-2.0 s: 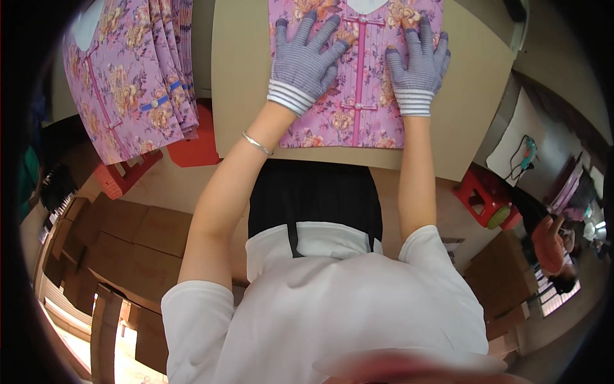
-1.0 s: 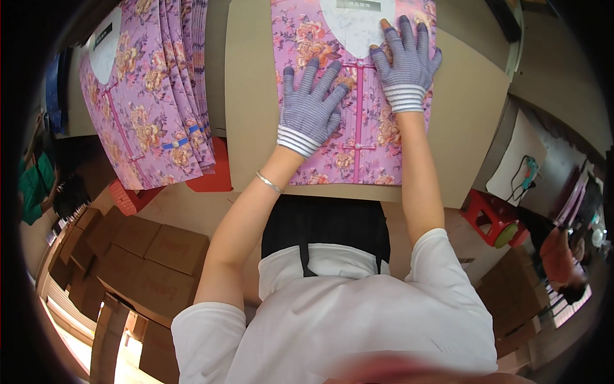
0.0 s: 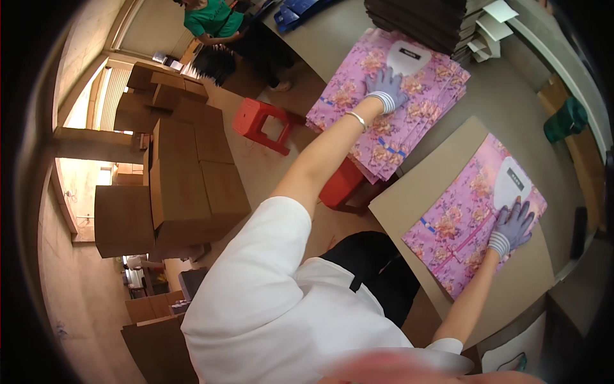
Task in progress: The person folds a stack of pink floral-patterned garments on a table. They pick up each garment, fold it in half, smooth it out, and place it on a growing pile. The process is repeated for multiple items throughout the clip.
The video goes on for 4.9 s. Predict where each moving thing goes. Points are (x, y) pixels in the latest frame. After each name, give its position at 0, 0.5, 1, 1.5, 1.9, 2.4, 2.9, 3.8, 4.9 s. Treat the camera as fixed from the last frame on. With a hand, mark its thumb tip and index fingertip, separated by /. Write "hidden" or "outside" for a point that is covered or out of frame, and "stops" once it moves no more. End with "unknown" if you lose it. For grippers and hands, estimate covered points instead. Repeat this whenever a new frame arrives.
pink floral paper garment: (476, 217) (485, 208) (495, 213) (488, 219) (475, 222) (463, 237) (465, 233) (455, 247) (408, 160)
left hand: (401, 93)/(395, 72) (466, 207)/(481, 201) (461, 215)/(479, 212) (464, 211)/(481, 209) (465, 207)/(481, 204) (453, 228)/(468, 225) (445, 243)/(464, 235) (446, 219)/(464, 219) (358, 155)/(358, 135)
right hand: (506, 208)/(520, 196) (500, 195)/(516, 186) (499, 219)/(510, 203) (518, 199)/(528, 189) (421, 328)/(434, 317) (443, 372)/(439, 370) (521, 241)/(515, 240) unknown

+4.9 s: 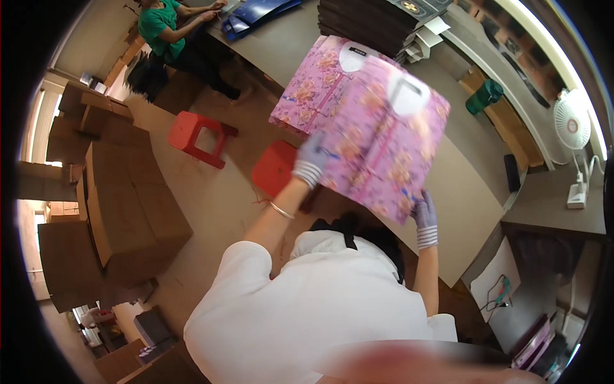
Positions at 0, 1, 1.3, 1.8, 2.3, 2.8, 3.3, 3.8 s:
pink floral paper garment: (382, 139) (334, 93) stops
pink floral paper garment: hidden (420, 192) (418, 193) (426, 197) (432, 211) (421, 197) (414, 194) (416, 202)
left hand: (323, 148)/(321, 131) (311, 122)/(309, 130) (344, 182)/(346, 184) (366, 199)/(364, 184) (378, 135)/(376, 130) (420, 181)/(428, 167) (396, 145)/(400, 136) (419, 190)/(418, 159)
right hand: (419, 202)/(418, 191) (475, 256)/(482, 259) (470, 243)/(478, 247) (482, 241)/(491, 240) (514, 291)/(515, 288) (457, 208)/(465, 198) (482, 233)/(482, 223) (460, 219)/(475, 215)

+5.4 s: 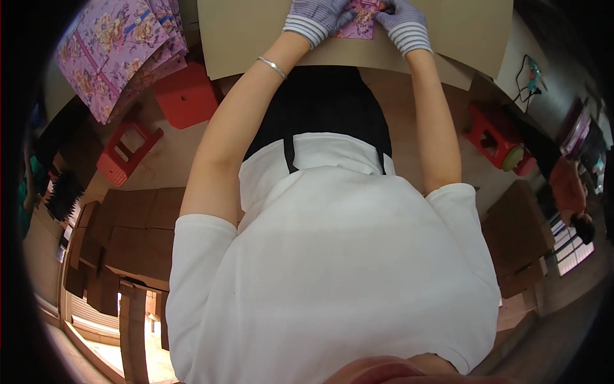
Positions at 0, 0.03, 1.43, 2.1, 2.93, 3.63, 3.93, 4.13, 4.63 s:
pink floral paper garment: (369, 17) (369, 17) outside outside outside stops
right hand: (377, 14)/(383, 10) (377, 15)/(382, 10) (366, 51)/(385, 41) (458, 31)/(464, 25) outside outside outside outside outside

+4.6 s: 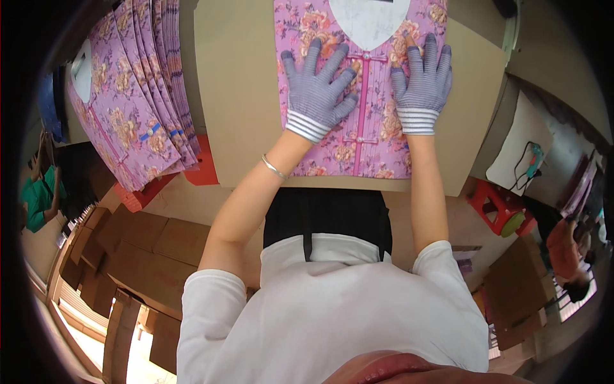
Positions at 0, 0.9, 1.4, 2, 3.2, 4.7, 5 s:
pink floral paper garment: (363, 91) (362, 90) (360, 90) (369, 84) (373, 100) (357, 134) (354, 119)
left hand: (353, 95)/(354, 70) (351, 91)/(353, 71) (353, 95)/(354, 70) (348, 95)/(351, 78) (345, 85)/(354, 67) (327, 128)/(346, 113) (271, 128)/(263, 105)
right hand: (394, 65)/(408, 42) (403, 39)/(411, 16) (402, 40)/(411, 16) (380, 84)/(376, 51) (374, 153)/(367, 124) (431, 72)/(420, 74) (475, 60)/(464, 57)

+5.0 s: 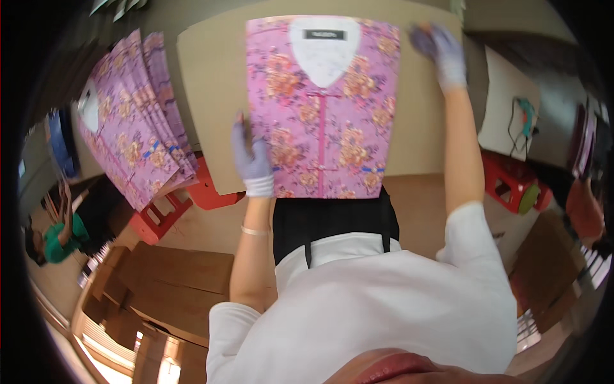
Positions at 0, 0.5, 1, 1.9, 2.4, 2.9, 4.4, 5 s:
pink floral paper garment: (321, 110) (190, 114) (134, 132) (124, 143) stops
pink floral paper garment: hidden (315, 90) (338, 77) (331, 106) (318, 95) (332, 88) (327, 128) (327, 125)
left hand: (253, 134)/(244, 116) (150, 188)/(139, 179) (185, 135)/(172, 120) (202, 124)/(188, 105) (267, 96)/(253, 76) (332, 109)/(309, 73) (315, 115)/(313, 92) (316, 118)/(314, 93)
right hand: (430, 33)/(421, 34) (269, 107)/(259, 84) (472, 91)/(484, 89) (486, 107)/(492, 90) (380, 89)/(387, 61) (393, 109)/(409, 75) (326, 123)/(331, 117) (326, 126)/(330, 116)

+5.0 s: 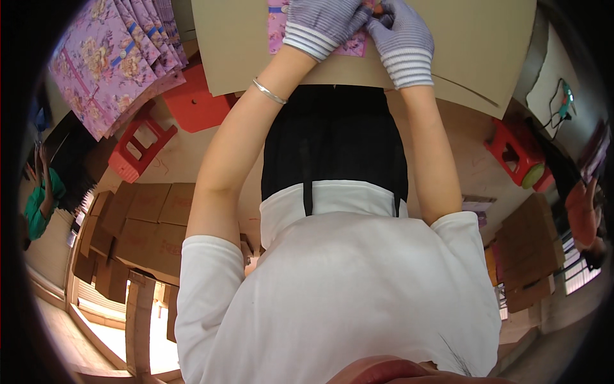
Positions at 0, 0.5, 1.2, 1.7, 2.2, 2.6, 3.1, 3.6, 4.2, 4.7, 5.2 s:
pink floral paper garment: (374, 24) outside outside outside outside outside outside outside outside outside outside
left hand: (363, 10)/outside (336, 53)/(370, 22) unknown
right hand: (371, 26)/(377, 16) (360, 55)/(379, 32) (365, 64)/(380, 39) (372, 56)/(387, 33) (370, 56)/(386, 32) (370, 55)/(385, 30) (370, 55)/(382, 29) (370, 51)/(383, 26) (391, 10)/(397, 0) outside (380, 9)/(409, 9)

